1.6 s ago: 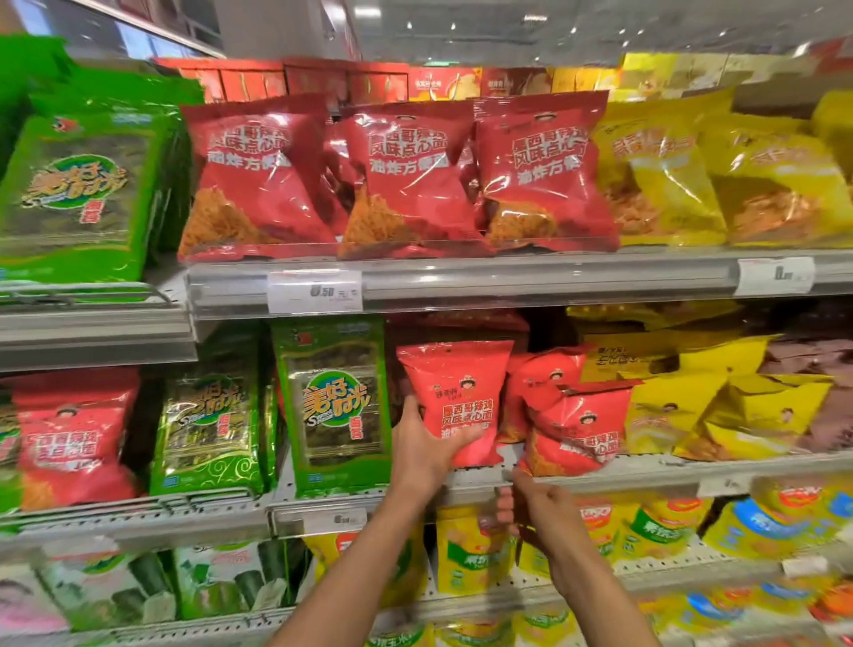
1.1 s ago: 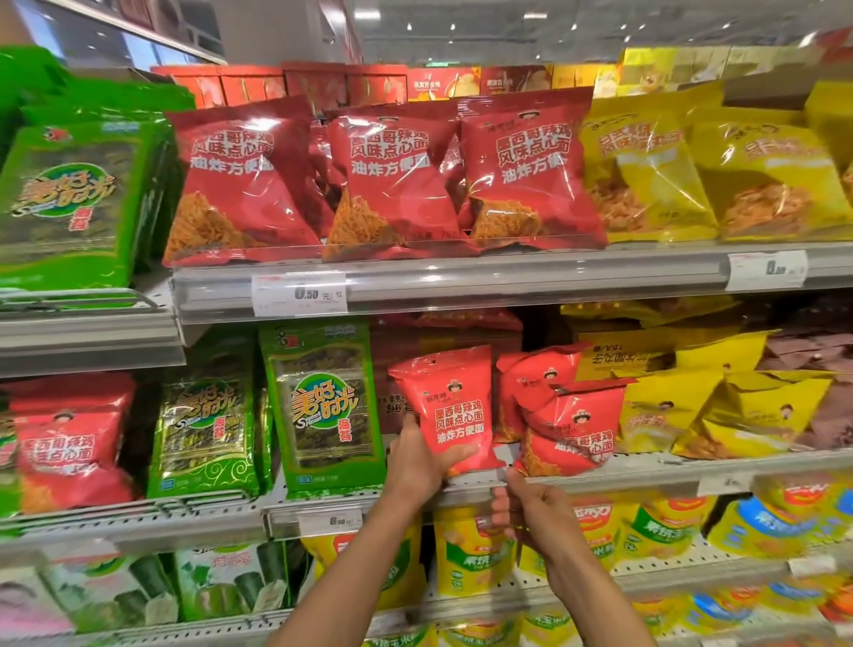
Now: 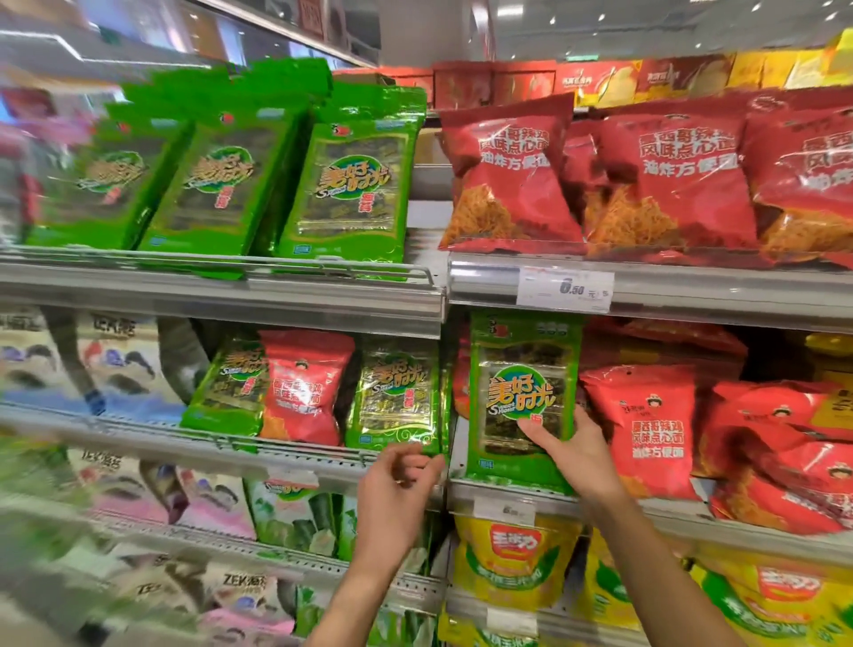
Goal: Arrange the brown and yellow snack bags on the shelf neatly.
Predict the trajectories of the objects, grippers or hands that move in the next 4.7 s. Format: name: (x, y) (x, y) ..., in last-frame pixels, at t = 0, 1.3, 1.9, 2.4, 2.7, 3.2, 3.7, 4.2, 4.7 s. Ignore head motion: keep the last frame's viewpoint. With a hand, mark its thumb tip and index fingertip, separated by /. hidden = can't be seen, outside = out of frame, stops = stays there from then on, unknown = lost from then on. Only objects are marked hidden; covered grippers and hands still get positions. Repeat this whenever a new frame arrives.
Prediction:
green seaweed pack: (521, 398) (405, 444) (363, 408) (308, 383) (299, 382) (310, 382) stops
red noodle snack bag: (303, 387) (309, 385) (235, 388) (160, 449) (172, 457) (251, 433) (448, 396) (525, 416) (522, 412)
left hand: (443, 462)/(429, 454) (321, 420)/(314, 399) (253, 408)/(240, 399) (175, 473)/(171, 464) (189, 482)/(185, 472) (265, 462)/(261, 445) (463, 429)/(444, 407) (555, 453)/(518, 421) (529, 450)/(489, 424)
right hand: (516, 422)/(534, 407) (404, 460)/(415, 465) (356, 397)/(416, 394) (308, 374)/(358, 373) (307, 375)/(332, 396) (362, 400)/(372, 416) (543, 482)/(530, 520) (586, 492)/(563, 514) (608, 499)/(586, 521)

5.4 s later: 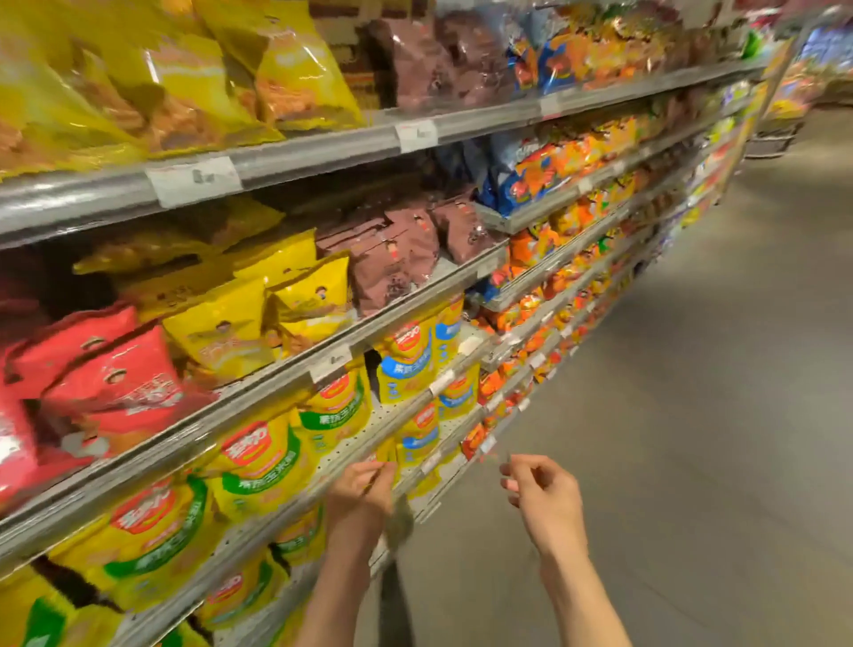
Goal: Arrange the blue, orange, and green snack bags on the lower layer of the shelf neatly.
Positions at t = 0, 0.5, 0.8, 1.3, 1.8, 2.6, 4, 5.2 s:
orange potato stick bag: hidden hidden (530, 245) (530, 245) (530, 245) (530, 244) (552, 232) (552, 236)
blue chip bag: hidden hidden (550, 235) (550, 235) (550, 235) (544, 239) (595, 219) (541, 247)
left hand: (393, 473)/(390, 472) (567, 359)/(567, 363) (600, 306)/(598, 307) (594, 267)/(602, 270) (563, 256)/(565, 261) (538, 243)/(522, 242) (555, 220)/(541, 227) (532, 280)/(522, 272)
right hand: (511, 466)/(501, 470) (691, 382)/(683, 381) (700, 318)/(693, 317) (650, 257)/(649, 262) (598, 245)/(596, 246) (540, 243)/(541, 236) (594, 230)/(593, 223) (544, 253)/(536, 247)

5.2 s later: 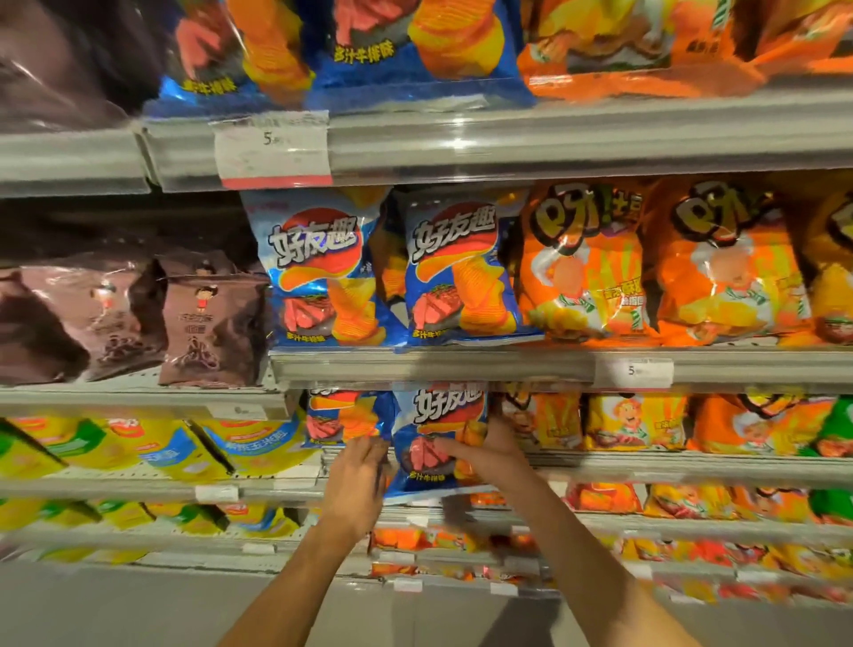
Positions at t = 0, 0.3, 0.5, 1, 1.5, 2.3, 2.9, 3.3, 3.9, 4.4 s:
blue chip bag: (440, 434) (445, 418) stops
yellow potato stick bag: (637, 422) (637, 422) (637, 422) (637, 422) (637, 422) (655, 423) (643, 420) (672, 419) (765, 416) (774, 420)
orange potato stick bag: (757, 426) (757, 426) (757, 426) (757, 426) (757, 426) (764, 423) (757, 420) (810, 435) outside outside
left hand: (379, 476)/(387, 448) (381, 486)/(382, 454) (391, 457)/(386, 431) (403, 468)/(400, 447) (560, 460)/(557, 456) (667, 416)/(623, 397) (660, 417)/(611, 390) (696, 420)/(635, 396) (796, 422)/(726, 401) (808, 444)/(736, 400)
right hand: (435, 447)/(448, 424) (440, 406)/(470, 399) (443, 411)/(480, 390) (442, 426)/(484, 404) (626, 449)/(625, 440) (772, 421)/(783, 382) (774, 408)/(771, 384) (831, 433)/(828, 399) outside outside

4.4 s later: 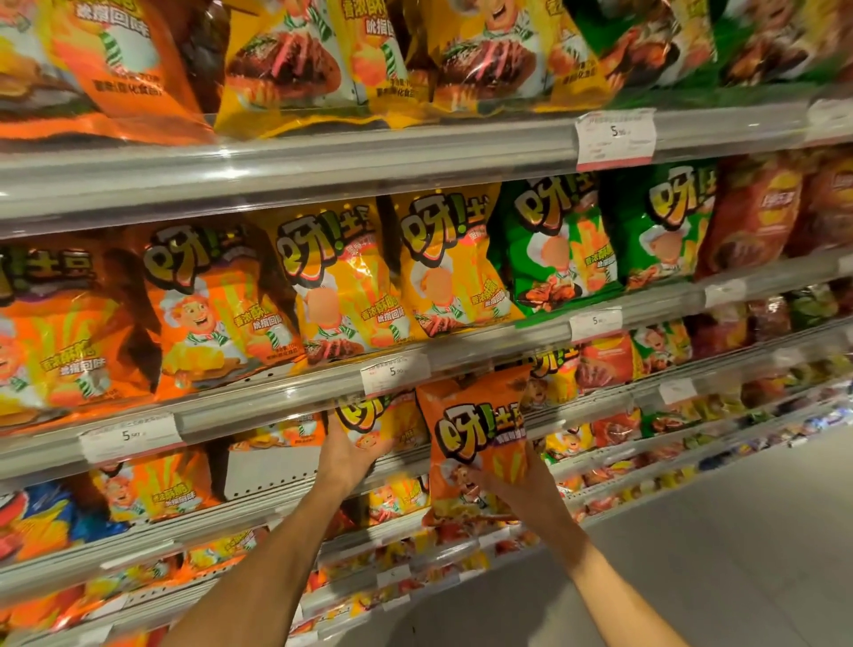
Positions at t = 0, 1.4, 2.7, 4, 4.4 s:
orange potato stick bag: (477, 446) (260, 456) (273, 456) stops
green potato stick bag: (467, 403) (467, 403) (467, 403) (479, 396) (532, 379)
yellow potato stick bag: (554, 376) (554, 376) (554, 376) (562, 379) (622, 387)
left hand: (396, 439)/(354, 411) (187, 560)/(177, 510) (438, 458)/(427, 447) (494, 406)/(456, 392) (548, 389)/(510, 372)
right hand: (465, 471)/(488, 438) (237, 454)/(286, 422) (519, 427)/(519, 419) (566, 379)/(584, 354) (621, 415)/(629, 380)

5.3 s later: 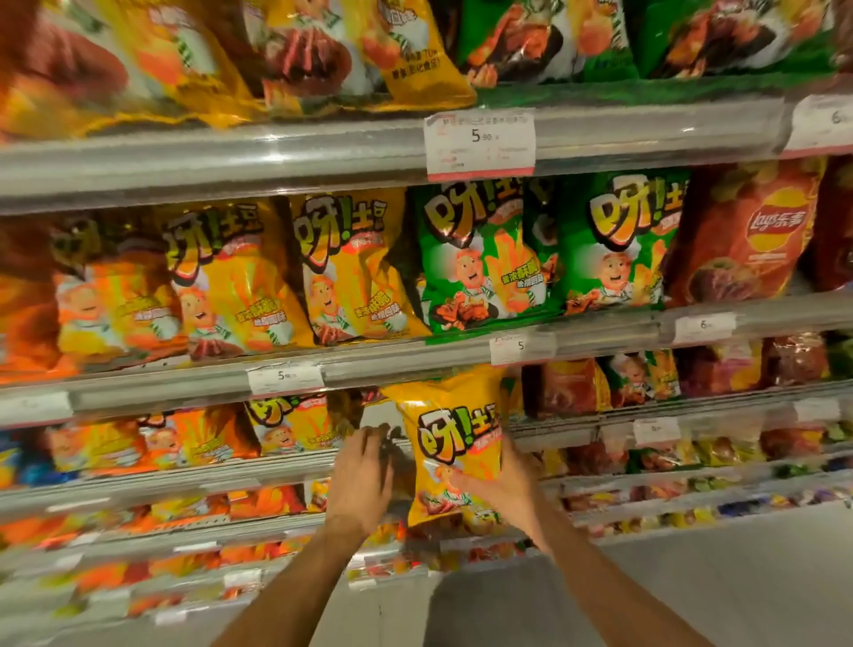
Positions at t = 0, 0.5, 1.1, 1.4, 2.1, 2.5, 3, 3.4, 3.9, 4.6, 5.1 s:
yellow potato stick bag: (453, 443) (396, 410) (385, 410) (386, 408) (382, 414) stops
red Lay's chip bag: (573, 387) (573, 387) (573, 387) (573, 387) (573, 387) (577, 385) (570, 388) (565, 387) (595, 383) (651, 372) (651, 378)
green potato stick bag: (642, 378) (642, 378) (642, 378) (642, 378) (642, 378) (642, 378) (630, 380) (634, 379) (701, 383) (809, 397) (734, 405)
left hand: (385, 468)/(380, 440) (327, 487)/(316, 442) (329, 490)/(314, 442) (338, 478)/(319, 445) (518, 444)/(510, 434) (598, 393)/(537, 378) (602, 384)/(545, 376) (579, 386)/(554, 371) (614, 377)/(557, 362) (669, 384)/(617, 363) (630, 404)/(598, 395)
right hand: (443, 480)/(465, 426) (383, 405)/(411, 384) (366, 420)/(408, 381) (376, 429)/(406, 404) (597, 431)/(602, 422) (668, 389)/(687, 377) (623, 381)/(634, 360) (624, 371)/(634, 369) (690, 390)/(706, 377) (783, 437)/(810, 410) (723, 444)/(728, 414)

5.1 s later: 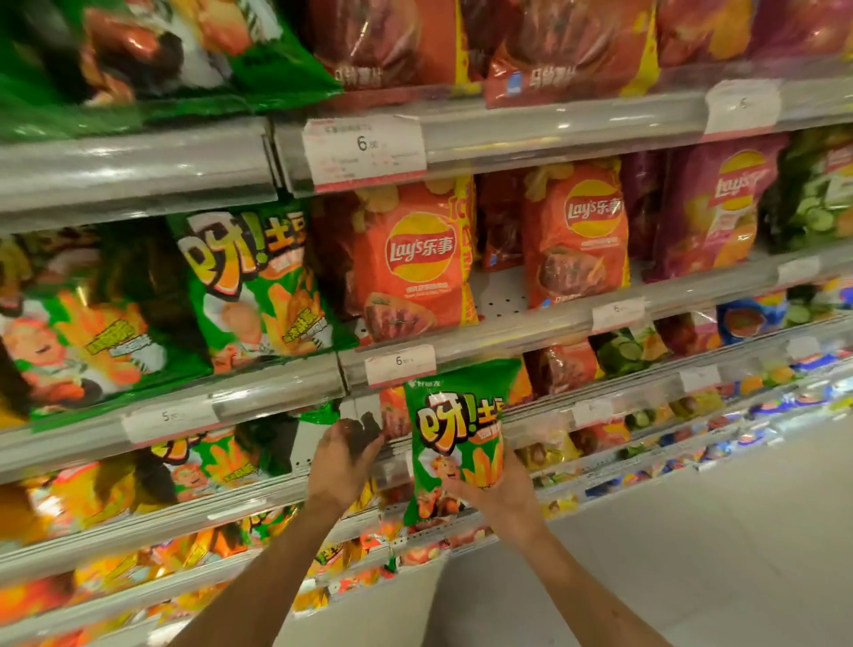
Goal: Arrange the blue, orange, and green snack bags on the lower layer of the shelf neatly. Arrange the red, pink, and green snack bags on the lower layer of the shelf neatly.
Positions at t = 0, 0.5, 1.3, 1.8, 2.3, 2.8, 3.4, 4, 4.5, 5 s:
green potato stick bag: (458, 438) (337, 448) (320, 432) stops
pink Lay's chip bag: (495, 384) (495, 384) (495, 384) (495, 384) (495, 384) (495, 380) (482, 383) (477, 385) (517, 376) (566, 362)
red Lay's chip bag: (562, 367) (562, 367) (562, 367) (562, 367) (562, 367) (567, 365) (553, 367) (561, 365) (635, 364) (709, 354)
left hand: (380, 441)/(356, 433) (283, 498)/(267, 470) (276, 502)/(263, 469) (311, 484)/(300, 465) (467, 420)/(460, 412) (517, 379)/(481, 369) (510, 384)/(484, 374) (501, 388)/(473, 382) (543, 373)/(507, 362) (591, 357)/(556, 352)
right hand: (441, 485)/(465, 443) (329, 466)/(347, 423) (297, 441)/(350, 403) (340, 451)/(366, 415) (537, 400)/(542, 393) (577, 364)/(592, 343) (549, 376)/(549, 354) (556, 361)/(568, 345) (629, 377)/(645, 349) (694, 383)/(716, 359)

